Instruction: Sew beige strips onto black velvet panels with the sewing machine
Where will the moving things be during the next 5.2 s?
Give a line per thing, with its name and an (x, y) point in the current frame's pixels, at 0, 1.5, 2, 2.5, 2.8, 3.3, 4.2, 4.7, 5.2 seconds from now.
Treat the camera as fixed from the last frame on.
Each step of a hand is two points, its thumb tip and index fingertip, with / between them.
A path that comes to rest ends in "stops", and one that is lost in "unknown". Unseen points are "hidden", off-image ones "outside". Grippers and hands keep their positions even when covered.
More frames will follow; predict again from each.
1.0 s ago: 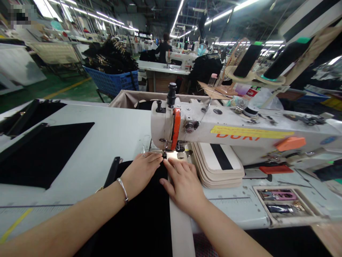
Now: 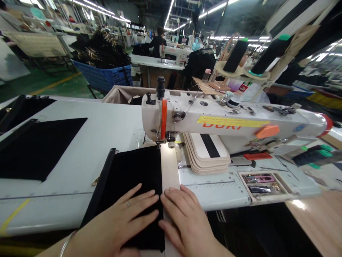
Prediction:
black velvet panel with zipper edge: (131, 187) (130, 172) (129, 163) (130, 150) (132, 142) (132, 130) (132, 126) hidden hidden
beige strip panel: (170, 191) (169, 179) (168, 168) (167, 157) (167, 152) (165, 147) (165, 146) hidden hidden
left hand: (141, 237)/(160, 209) (153, 187)/(165, 174) (146, 204)/(157, 205) (146, 186)/(158, 186) (148, 173)/(158, 173) (152, 155)/(158, 156) (152, 148)/(157, 150) unknown
right hand: (161, 218)/(160, 195) (164, 217)/(157, 207) (164, 205)/(157, 198) (166, 191)/(157, 183) (164, 182)/(157, 172) (161, 168)/(159, 156) (161, 161)/(159, 151) (164, 161)/(159, 150) (195, 158)/(198, 144)

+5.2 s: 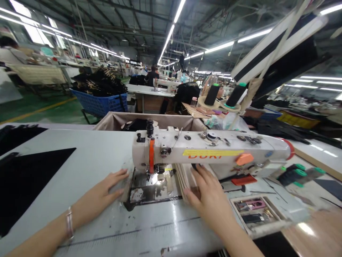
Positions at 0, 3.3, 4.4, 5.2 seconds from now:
black velvet panel with zipper edge: (27, 182) outside outside (112, 250)
beige strip panel: (200, 177) (145, 238) outside (161, 250)
right hand: (185, 190)/(187, 175) (151, 203)/(146, 188) (152, 202)/(149, 186) (148, 203)/(149, 185)

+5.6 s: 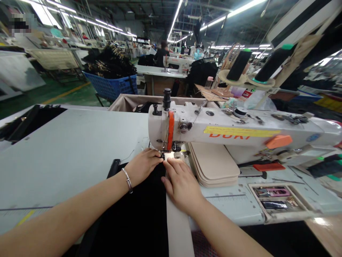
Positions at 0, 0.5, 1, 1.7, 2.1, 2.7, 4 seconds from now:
black velvet panel with zipper edge: (134, 211) (134, 209) (134, 204) (133, 203) (134, 187) (136, 162) (137, 134)
beige strip panel: (177, 218) (176, 216) (176, 212) (177, 211) (174, 195) (172, 171) (171, 155)
left hand: (160, 162)/(164, 163) (159, 161)/(162, 162) outside/(161, 248) (150, 223)/(170, 208) (153, 208)/(169, 196) (150, 200)/(163, 199) (155, 157)/(162, 158)
right hand: (164, 178)/(164, 162) (164, 177)/(163, 163) outside/(167, 244) outside (169, 244)/(162, 229) (166, 208)/(161, 195) (165, 172)/(164, 162)

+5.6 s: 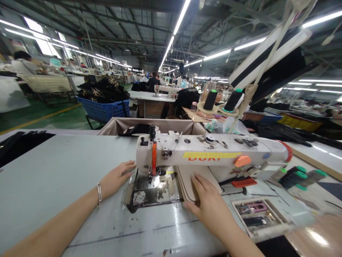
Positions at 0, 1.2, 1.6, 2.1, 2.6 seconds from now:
beige strip panel: (199, 180) (168, 248) (149, 244) (148, 239) (146, 251)
left hand: (133, 171)/(137, 166) (153, 225)/(161, 208) (148, 202)/(154, 190) (148, 199)/(154, 188) (141, 208)/(146, 192)

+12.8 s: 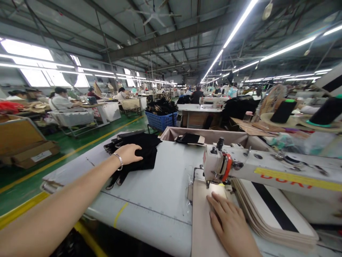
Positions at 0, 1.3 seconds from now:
beige strip panel: (209, 225) (219, 246)
black velvet panel with zipper edge: (138, 150) (179, 222)
left hand: (143, 156)/(142, 150) (192, 180)/(189, 184)

